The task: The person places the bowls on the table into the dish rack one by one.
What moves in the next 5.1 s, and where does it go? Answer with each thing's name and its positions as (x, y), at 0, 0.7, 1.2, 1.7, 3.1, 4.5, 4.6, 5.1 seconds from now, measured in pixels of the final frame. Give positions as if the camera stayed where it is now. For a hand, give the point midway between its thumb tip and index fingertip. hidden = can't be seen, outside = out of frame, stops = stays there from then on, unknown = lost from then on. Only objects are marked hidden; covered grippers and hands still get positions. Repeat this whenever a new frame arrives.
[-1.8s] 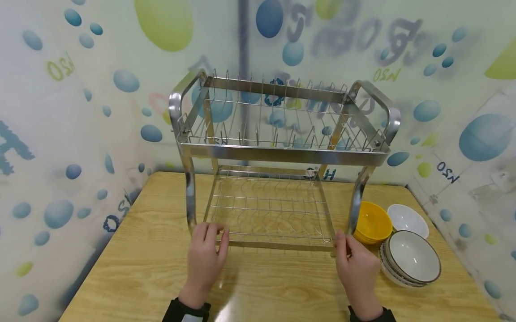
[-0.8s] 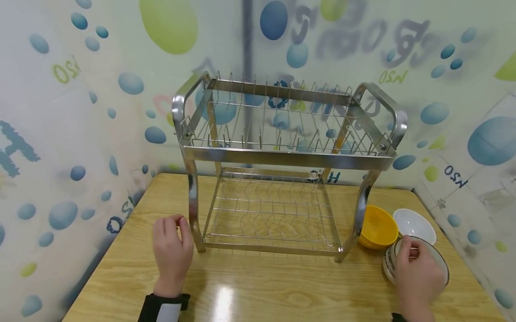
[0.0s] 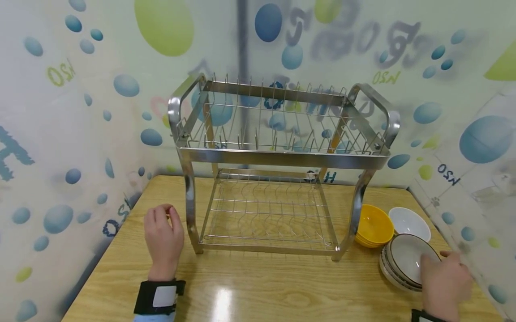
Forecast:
small white bowl with brown rim: (414, 259) (416, 261) (416, 260) (415, 259) (406, 247) (321, 232) (317, 231) (299, 227)
left hand: (166, 210) (168, 209) (168, 206) (167, 205) (219, 202) (240, 201) (241, 201) (247, 201)
right hand: (432, 258) (433, 262) (435, 257) (436, 251) (434, 235) (335, 217) (330, 216) (313, 211)

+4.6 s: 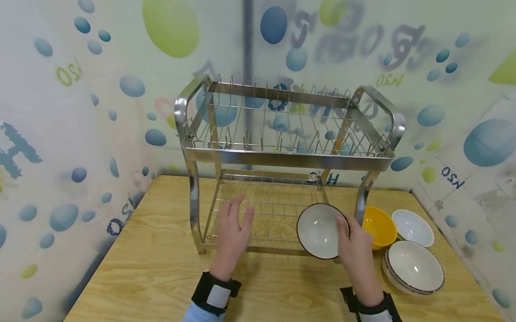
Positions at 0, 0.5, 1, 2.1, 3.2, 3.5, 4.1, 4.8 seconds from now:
small white bowl with brown rim: (322, 231) (305, 228) (292, 227) (284, 230) (283, 233) (281, 230) (272, 226) (268, 223)
left hand: (244, 202) (251, 201) (257, 205) (262, 209) (265, 213) (264, 214) (252, 210) (248, 207)
right hand: (334, 217) (316, 212) (303, 211) (291, 213) (291, 213) (300, 209) (325, 207) (350, 215)

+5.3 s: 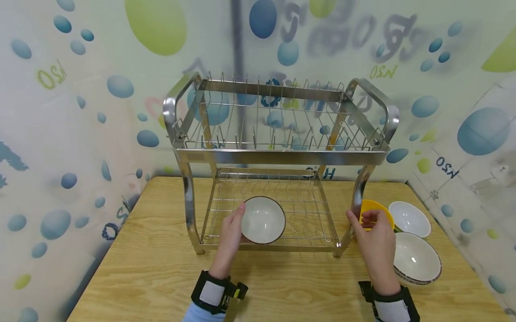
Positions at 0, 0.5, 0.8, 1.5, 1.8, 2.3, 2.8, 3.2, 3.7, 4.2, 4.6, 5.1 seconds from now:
small white bowl with brown rim: (263, 220) (262, 220) (262, 220) (253, 214) (252, 207) (251, 192) (250, 183) (249, 182) (246, 179) (239, 169) stops
left hand: (242, 205) (241, 205) (241, 205) (233, 204) (232, 197) (232, 180) (232, 170) (233, 167) (233, 162) (233, 173) (234, 169) (231, 168)
right hand: (353, 214) (340, 218) stops

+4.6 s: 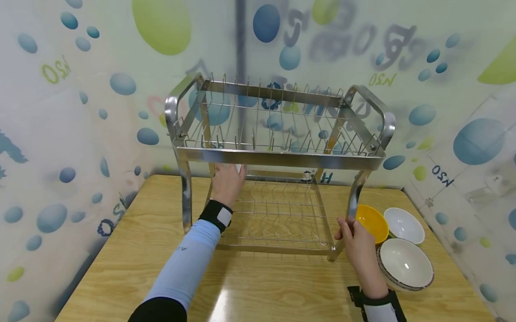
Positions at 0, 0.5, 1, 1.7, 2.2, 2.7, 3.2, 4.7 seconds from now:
small white bowl with brown rim: (239, 169) (237, 170) (238, 171) (238, 173) (238, 174) (237, 174) (238, 176) (234, 182)
left hand: (232, 170) (230, 168) (231, 168) (232, 171) (231, 172) (230, 171) (230, 171) (251, 191)

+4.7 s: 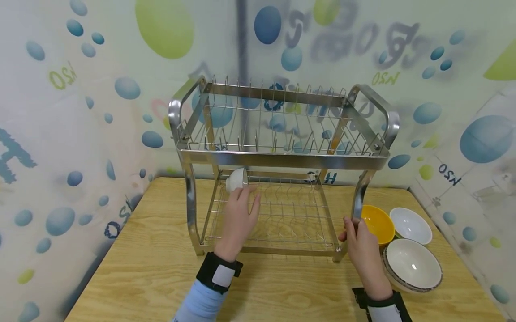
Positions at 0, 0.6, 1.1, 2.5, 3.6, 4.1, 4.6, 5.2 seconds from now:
left hand: (255, 192) (252, 201) (250, 203) (234, 205) (223, 202) stops
right hand: (341, 221) (344, 221) (360, 221) (387, 229) (416, 243) (419, 257) (420, 259) (425, 255)

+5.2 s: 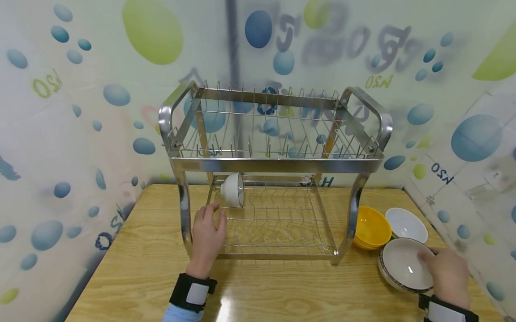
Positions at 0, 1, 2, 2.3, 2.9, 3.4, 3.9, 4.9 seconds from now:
larger white bowl with speckled dark rim: (408, 263) (413, 257) (401, 249) (396, 246) (380, 241) (368, 240) (352, 235) (313, 233)
left hand: (218, 208) (224, 208) (233, 204) (236, 204) (242, 204) (251, 206) (258, 207) (264, 207)
right hand: (422, 255) (431, 245) unknown

